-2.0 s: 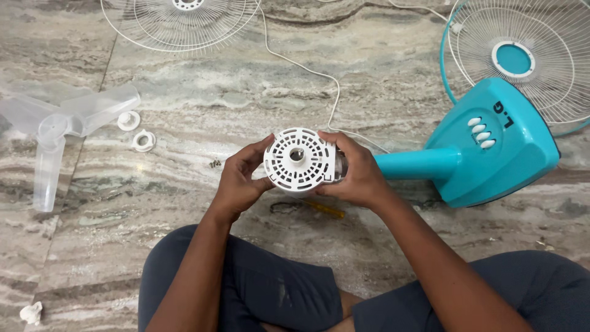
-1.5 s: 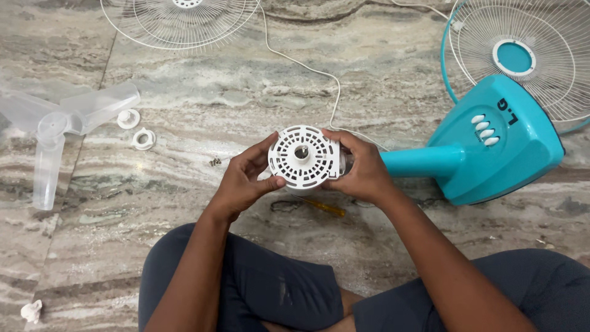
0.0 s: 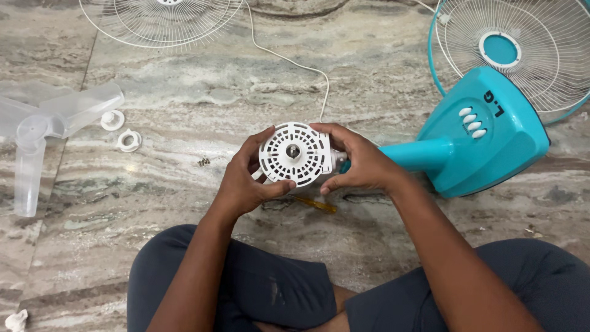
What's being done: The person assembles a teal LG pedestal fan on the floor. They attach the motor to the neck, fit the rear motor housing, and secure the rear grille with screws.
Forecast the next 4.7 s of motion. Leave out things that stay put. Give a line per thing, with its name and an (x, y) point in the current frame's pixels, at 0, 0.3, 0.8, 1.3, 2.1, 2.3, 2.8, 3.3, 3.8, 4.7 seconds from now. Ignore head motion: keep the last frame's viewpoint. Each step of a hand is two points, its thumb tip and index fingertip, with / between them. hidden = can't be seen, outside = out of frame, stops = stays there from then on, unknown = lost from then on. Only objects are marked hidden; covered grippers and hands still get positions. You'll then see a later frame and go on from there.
left hand: (294, 188)/(275, 131) (294, 189)/(276, 132) (294, 188)/(274, 129) (298, 186)/(275, 125) (300, 188)/(276, 128) (300, 191)/(270, 120) (297, 197)/(274, 131) (297, 196)/(274, 130) (297, 199)/(274, 121) (296, 191)/(275, 123)
right hand: (321, 193)/(310, 126) (321, 189)/(311, 127) (318, 187)/(313, 128) (323, 141)/(316, 137) (352, 116)/(330, 116) (333, 148)/(326, 117) (320, 182)/(319, 136) (307, 198)/(301, 123) (306, 192)/(303, 118) (347, 183)/(346, 143)

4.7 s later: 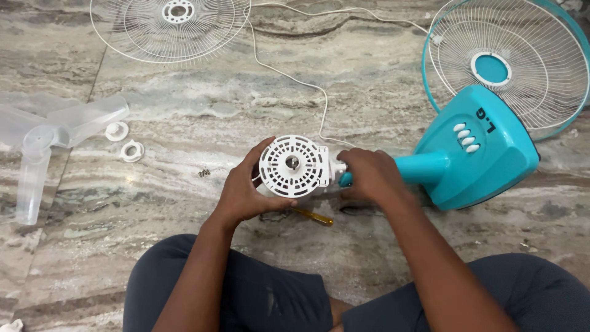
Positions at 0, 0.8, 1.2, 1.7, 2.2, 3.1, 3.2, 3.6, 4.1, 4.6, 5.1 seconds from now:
round white slotted motor cover: (292, 166) (294, 169) (296, 170) (295, 169) (295, 172) (294, 171) (295, 170) (294, 175) stops
small metal screw: hidden hidden hidden hidden hidden hidden (212, 169) (244, 161) (266, 167) (264, 166) (281, 176)
left hand: (293, 205)/(274, 139) (299, 204)/(276, 141) (300, 206)/(275, 140) (301, 209)/(274, 138) (221, 157)/(209, 133) (205, 172)/(207, 170) (207, 168)/(207, 167) (239, 160)/(242, 157) (264, 165)/(261, 163) (261, 164)/(260, 158) (277, 182)/(279, 173)

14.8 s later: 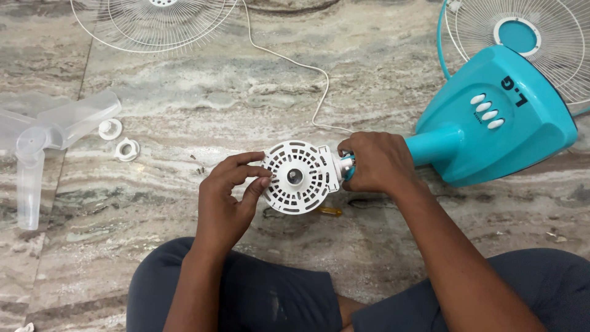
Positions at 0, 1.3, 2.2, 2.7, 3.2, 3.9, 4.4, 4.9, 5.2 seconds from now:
left hand: (268, 179)/(269, 171) (269, 184)/(270, 175) (274, 183)/(274, 175) (271, 184)/(269, 175) (272, 186)/(271, 176) (282, 188)/(273, 171) (272, 184)/(270, 170) (266, 188)/(268, 178) (275, 182)/(268, 176)

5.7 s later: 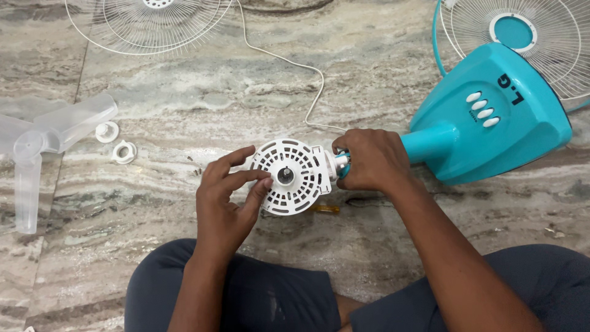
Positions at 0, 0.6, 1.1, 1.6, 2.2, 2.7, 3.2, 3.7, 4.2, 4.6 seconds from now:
teal LG fan body with motor: (440, 142) (438, 143) (436, 139) (431, 139) stops
left hand: (271, 183)/(267, 175) (273, 181)/(270, 172) (273, 181)/(270, 172) (276, 178)/(273, 166) (286, 188)/(276, 165) (278, 181)/(278, 173) (280, 183)/(274, 178) (272, 166)/(265, 165) (286, 197)/(280, 186) (289, 198)/(281, 188)
right hand: (344, 181)/(338, 156) (343, 182)/(338, 155) (341, 180)/(328, 137) (287, 177)/(284, 168) (297, 165)/(294, 156) (296, 166)/(295, 156) (292, 172)/(292, 162) stops

